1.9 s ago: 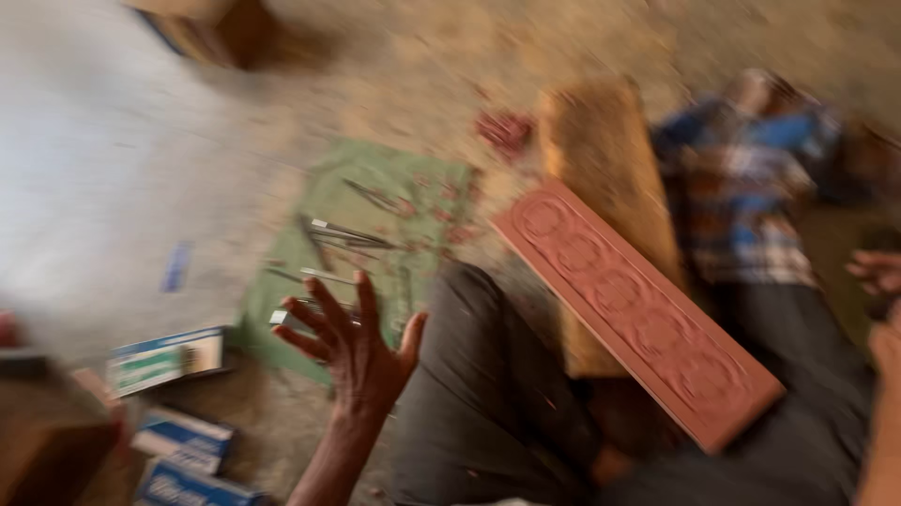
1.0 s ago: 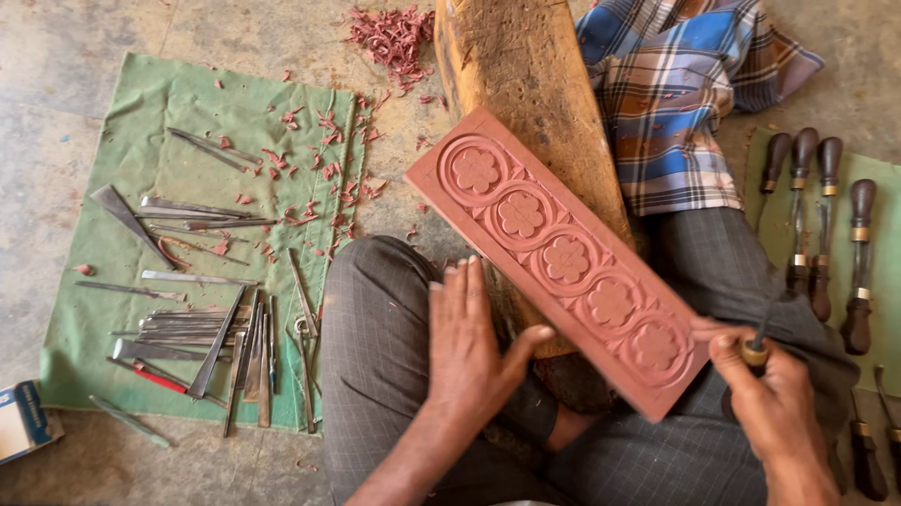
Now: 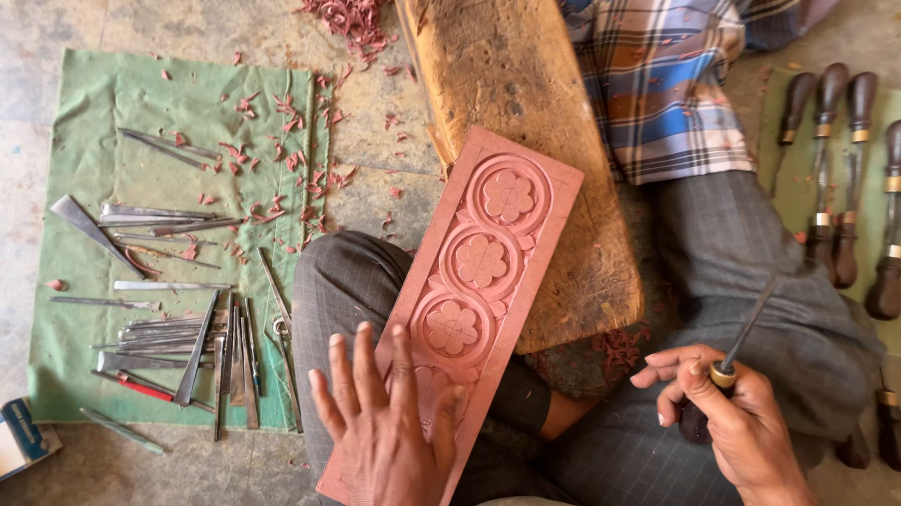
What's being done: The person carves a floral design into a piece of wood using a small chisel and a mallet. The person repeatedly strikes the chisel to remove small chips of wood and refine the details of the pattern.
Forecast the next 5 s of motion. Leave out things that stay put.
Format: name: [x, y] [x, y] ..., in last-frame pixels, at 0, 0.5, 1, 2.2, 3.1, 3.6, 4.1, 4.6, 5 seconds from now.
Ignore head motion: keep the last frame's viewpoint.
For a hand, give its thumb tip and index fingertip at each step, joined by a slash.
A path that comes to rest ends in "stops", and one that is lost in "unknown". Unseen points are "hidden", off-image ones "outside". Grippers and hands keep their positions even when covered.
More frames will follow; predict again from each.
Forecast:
pink carved floral panel: [450, 326] [448, 320] [423, 296] [432, 302] hidden hidden [327, 323] [426, 329] [414, 329]
thin chisel with dark handle: [724, 372] [686, 366] [693, 384] [680, 397] [729, 363] [729, 363] [729, 363] hidden hidden
wide-tipped chisel with dark handle: [896, 405] [896, 405] [896, 405] [896, 405] [896, 405] outside [837, 357] [735, 346] [571, 328]
left hand: [456, 383]/[391, 325] [483, 387]/[403, 288] [396, 385]/[379, 251] [532, 317]/[526, 335] unknown
right hand: [688, 365]/[654, 365] [654, 358]/[624, 365] [660, 373]/[630, 378] [649, 387]/[621, 393] [780, 382]/[793, 369] outside [797, 344]/[813, 332] [672, 306]/[678, 272] [590, 352]/[565, 306]

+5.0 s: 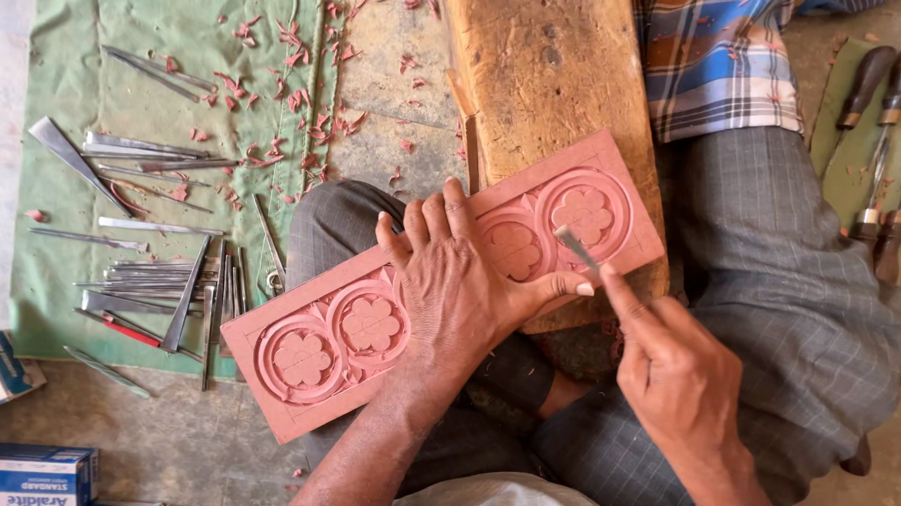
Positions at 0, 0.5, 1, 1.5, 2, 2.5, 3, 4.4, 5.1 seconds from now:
wide-tipped chisel with dark handle: [619, 292] [589, 289] [594, 286] [581, 267] [586, 283] [572, 270] [579, 278] stops
left hand: [587, 294]/[441, 184] [576, 267]/[445, 202] [577, 264]/[453, 208] [565, 245]/[444, 196] [572, 256]/[444, 200] [561, 241]/[447, 197] [565, 249]/[448, 201] [569, 255]/[446, 198] [565, 251]/[441, 195]
right hand: [632, 316]/[609, 266] [625, 333]/[589, 273] [627, 325]/[588, 267] [607, 302]/[574, 242] [620, 322]/[586, 263] [602, 304]/[573, 242] [613, 312]/[580, 254] stops

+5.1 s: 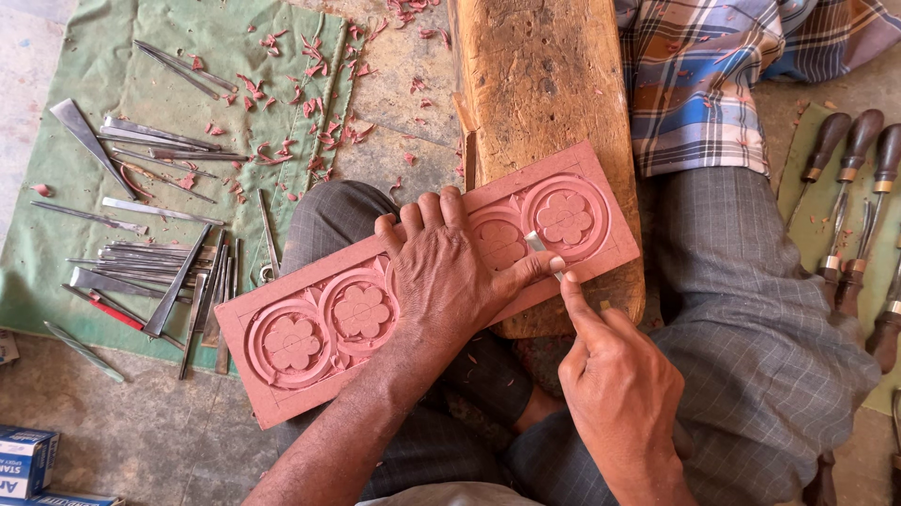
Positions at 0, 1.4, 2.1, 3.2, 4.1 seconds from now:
wide-tipped chisel with dark handle: [576, 292] [573, 288] [578, 291] [644, 293] [597, 389]
left hand: [561, 269]/[449, 201] [554, 260]/[449, 199] [561, 275]/[446, 199] [583, 490]/[546, 468] [432, 351]/[435, 370]
right hand: [593, 339]/[572, 280] [588, 329]/[568, 271] [591, 326]/[572, 273] [654, 327]/[639, 281] [595, 423]/[576, 382]

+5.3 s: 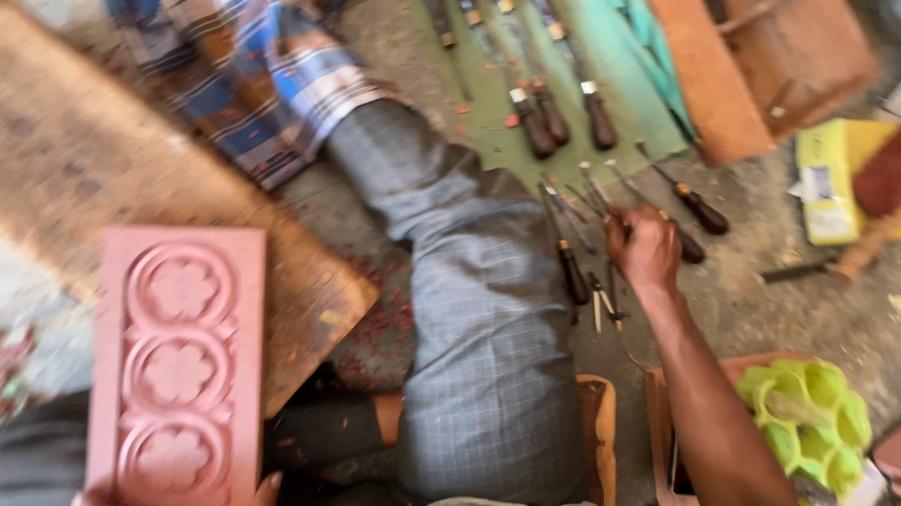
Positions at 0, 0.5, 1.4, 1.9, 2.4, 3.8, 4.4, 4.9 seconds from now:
pink carved floral panel: [175, 457] [398, 302] [335, 289] [336, 288] [340, 288] stops
narrow flat chisel with dark handle: [619, 221] [565, 241] [403, 301] [406, 307] [405, 303] [399, 294] [389, 268] [410, 297]
left hand: [334, 361]/[217, 312] [447, 384]/[342, 308] [360, 310]/[246, 281] [356, 298]/[261, 292] [357, 296]/[268, 293] [349, 282]/[267, 292] [344, 283]/[262, 293] [362, 297]/[264, 289]
right hand: [617, 226]/[622, 208] [798, 351]/[799, 337] [429, 331]/[399, 299] [435, 335]/[402, 306] [434, 332]/[402, 302] [423, 318]/[396, 294] [415, 301]/[388, 271] [434, 323]/[408, 297]

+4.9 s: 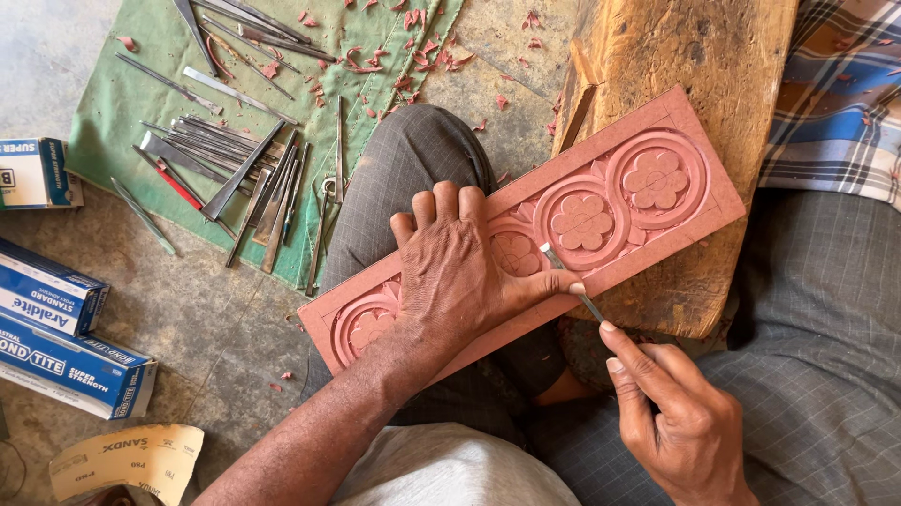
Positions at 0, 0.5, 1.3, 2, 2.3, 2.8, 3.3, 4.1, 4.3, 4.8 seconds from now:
pink carved floral panel: [518, 250] [519, 250] [519, 249] [518, 250] [519, 250] [518, 252] [517, 251] [514, 251] [514, 250] [507, 268]
narrow flat chisel with dark handle: [605, 325] [603, 322] [596, 311] [617, 301] [604, 327] [605, 327] [601, 320] [590, 308] [586, 300] [618, 310]
left hand: [580, 301]/[478, 223] [579, 291]/[478, 224] [577, 277]/[480, 224] [583, 300]/[479, 223] [582, 300]/[482, 219] [578, 297]/[478, 223] [578, 287]/[479, 223] [572, 269]/[479, 220] [568, 259]/[478, 215] [564, 247]/[477, 206]
right hand: [610, 362]/[608, 325] [610, 364]/[608, 322] [601, 354]/[601, 314] [619, 345]/[626, 301] [610, 367]/[609, 328] [611, 369]/[610, 329] [609, 361]/[607, 320] [597, 347]/[594, 307] [590, 344]/[589, 302] [619, 355]/[631, 312]

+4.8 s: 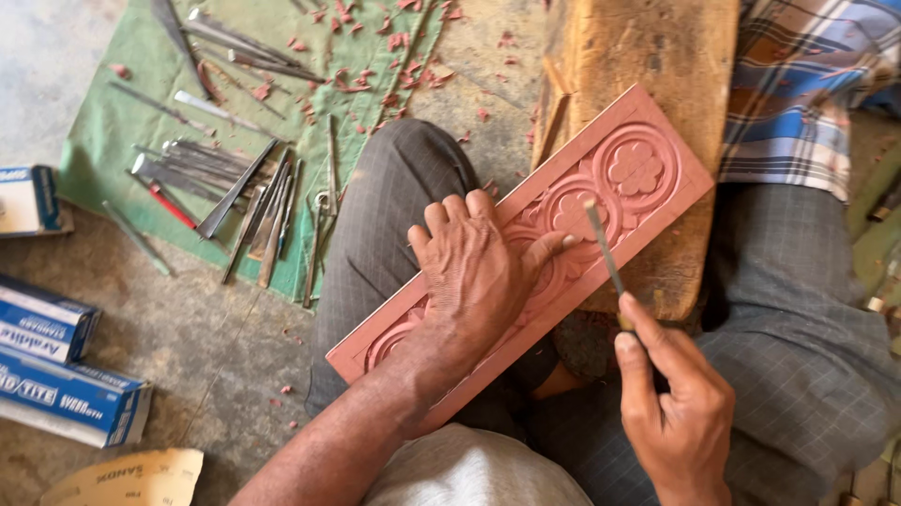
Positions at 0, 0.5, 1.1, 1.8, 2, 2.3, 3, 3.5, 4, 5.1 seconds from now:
narrow flat chisel with dark handle: [622, 295] [592, 326] [591, 323] [584, 312] [582, 310] [611, 289] [594, 329] [589, 319] stops
left hand: [569, 241]/[486, 207] [574, 298]/[499, 235] [573, 286]/[496, 236] [572, 271]/[495, 236] [569, 265]/[494, 237] [575, 304]/[496, 240] [575, 287]/[499, 239] [573, 275]/[499, 239] [571, 272]/[497, 241] [566, 263]/[501, 239]
right hand: [625, 337]/[634, 296] [596, 361]/[597, 325] [596, 362]/[596, 323] [587, 351]/[587, 314] [582, 346]/[582, 308] [604, 333]/[615, 290] [600, 370]/[599, 331] [596, 360]/[595, 322] stops

